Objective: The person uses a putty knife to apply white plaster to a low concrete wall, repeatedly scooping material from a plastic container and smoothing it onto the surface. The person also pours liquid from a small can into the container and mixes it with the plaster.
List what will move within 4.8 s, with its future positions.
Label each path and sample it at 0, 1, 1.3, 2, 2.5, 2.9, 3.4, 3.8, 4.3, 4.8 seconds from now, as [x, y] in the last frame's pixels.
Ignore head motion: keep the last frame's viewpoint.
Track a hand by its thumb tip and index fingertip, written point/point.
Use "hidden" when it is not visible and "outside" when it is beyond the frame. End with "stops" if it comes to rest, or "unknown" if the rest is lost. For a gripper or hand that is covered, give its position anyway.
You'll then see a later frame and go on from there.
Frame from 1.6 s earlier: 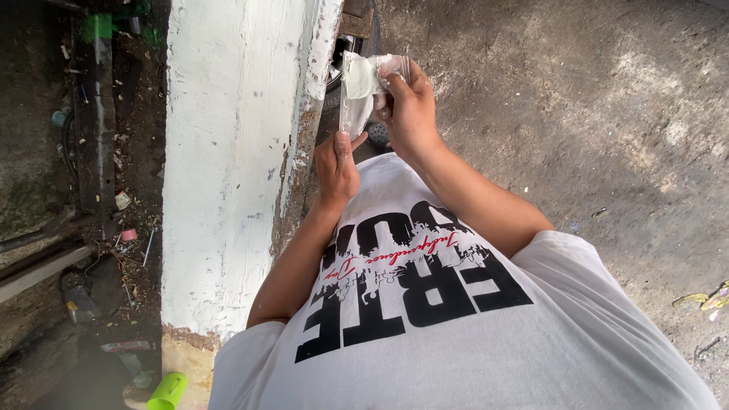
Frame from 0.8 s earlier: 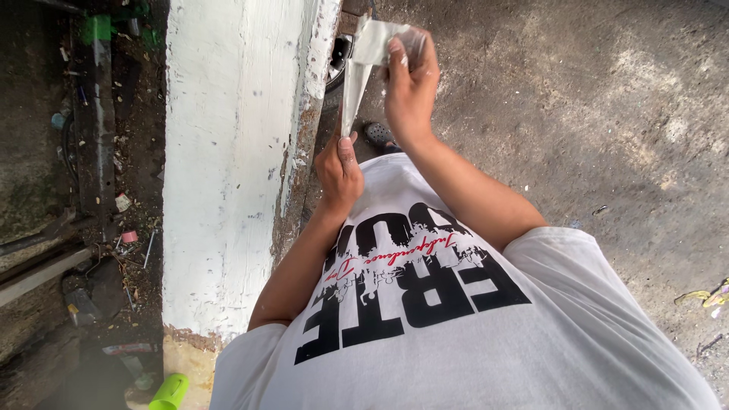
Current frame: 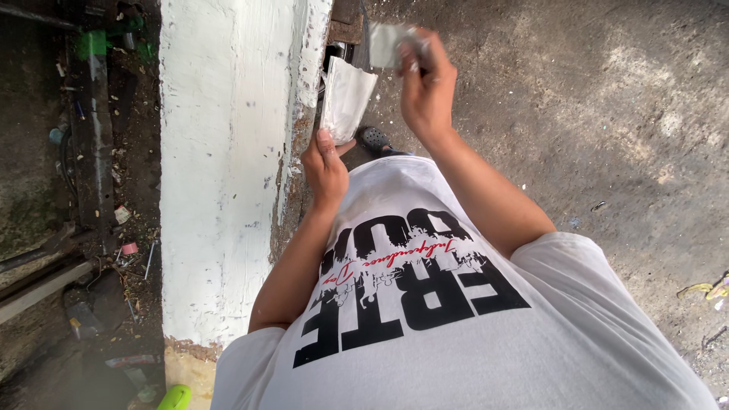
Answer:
square plaster-smeared plastic tray: [346, 100] [359, 102] [348, 116] [289, 241] [294, 236] [288, 236] [277, 233] [272, 243] [273, 244] [290, 246]
small flat putty knife: [396, 47] [407, 77] [399, 78] [308, 195] [294, 192] [268, 192] [264, 196] [253, 191] [247, 205] [255, 212]
left hand: [325, 133]/[339, 123] [311, 106]/[337, 102] [307, 123]/[329, 116] [274, 278]/[286, 247] [293, 271]/[297, 241] [286, 275]/[287, 248] [268, 268]/[273, 245] [258, 271]/[262, 246] [251, 272]/[260, 248] [273, 271]/[287, 263]
right hand: [401, 49]/[398, 36] [414, 75]/[411, 78] [400, 79]/[403, 85] [308, 200]/[311, 196] [293, 191]/[294, 190] [267, 188]/[268, 193] [263, 188]/[263, 188] [252, 188]/[252, 190] [249, 207]/[247, 204] [254, 212]/[253, 209]

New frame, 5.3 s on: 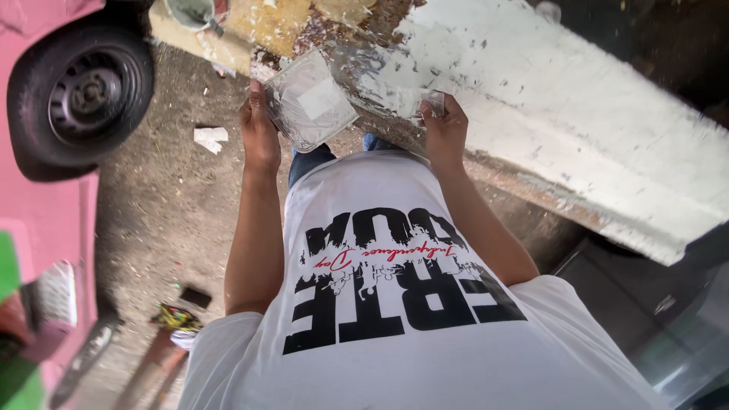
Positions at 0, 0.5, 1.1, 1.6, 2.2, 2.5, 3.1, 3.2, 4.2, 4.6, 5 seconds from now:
square plaster-smeared plastic tray: [310, 100] [374, 69] [375, 70] [353, 75] [379, 60] [384, 38] [387, 42] stops
small flat putty knife: [419, 104] [435, 96] [448, 93] [443, 90] [433, 85] [433, 108] [451, 100] [457, 89] [450, 105] [472, 111] [460, 116]
left hand: [253, 84]/[275, 99] [341, 24]/[347, 55] [349, 16]/[345, 45] [323, 24]/[322, 49] [341, 17]/[351, 38] [342, 15]/[349, 36] [344, 17]/[353, 35] [347, 19]/[356, 36] [350, 19]/[358, 35] stops
right hand: [422, 105]/[423, 95] [437, 118]/[428, 99] [445, 117]/[440, 99] [442, 113]/[436, 96] [433, 108]/[425, 92] [436, 122]/[428, 107] [451, 120]/[445, 104] [454, 115]/[449, 99] [448, 113]/[451, 125] [469, 120]/[473, 121] [454, 137]/[455, 118]

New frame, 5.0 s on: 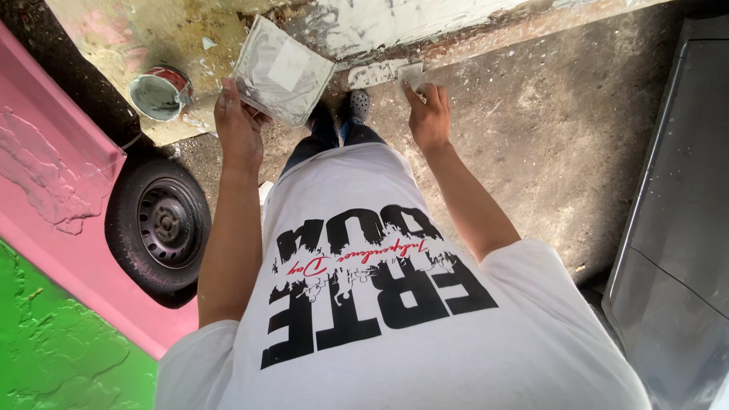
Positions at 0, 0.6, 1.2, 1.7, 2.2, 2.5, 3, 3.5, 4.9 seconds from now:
square plaster-smeared plastic tray: [282, 71] [269, 71] [262, 71] [272, 79] [256, 80] [269, 83] [265, 82] [256, 76] [258, 82]
small flat putty knife: [410, 79] [383, 85] [389, 82] [361, 56] [351, 31] [351, 46] [357, 40] [332, 33] [337, 60]
left hand: [226, 82]/[246, 83] [211, 84]/[234, 85] [208, 87]/[231, 84] [227, 95]/[250, 94] [216, 96]/[236, 96] [226, 94]/[244, 96] [218, 96]/[238, 97] [217, 100]/[237, 97] [228, 111]/[247, 101]
right hand: [418, 101]/[404, 85] [396, 105]/[375, 91] [400, 101]/[380, 86] [370, 69]/[364, 57] [360, 55]/[340, 34] [366, 78]/[345, 61] [374, 64]/[351, 47] [353, 55]/[332, 42] [357, 74]/[335, 66]

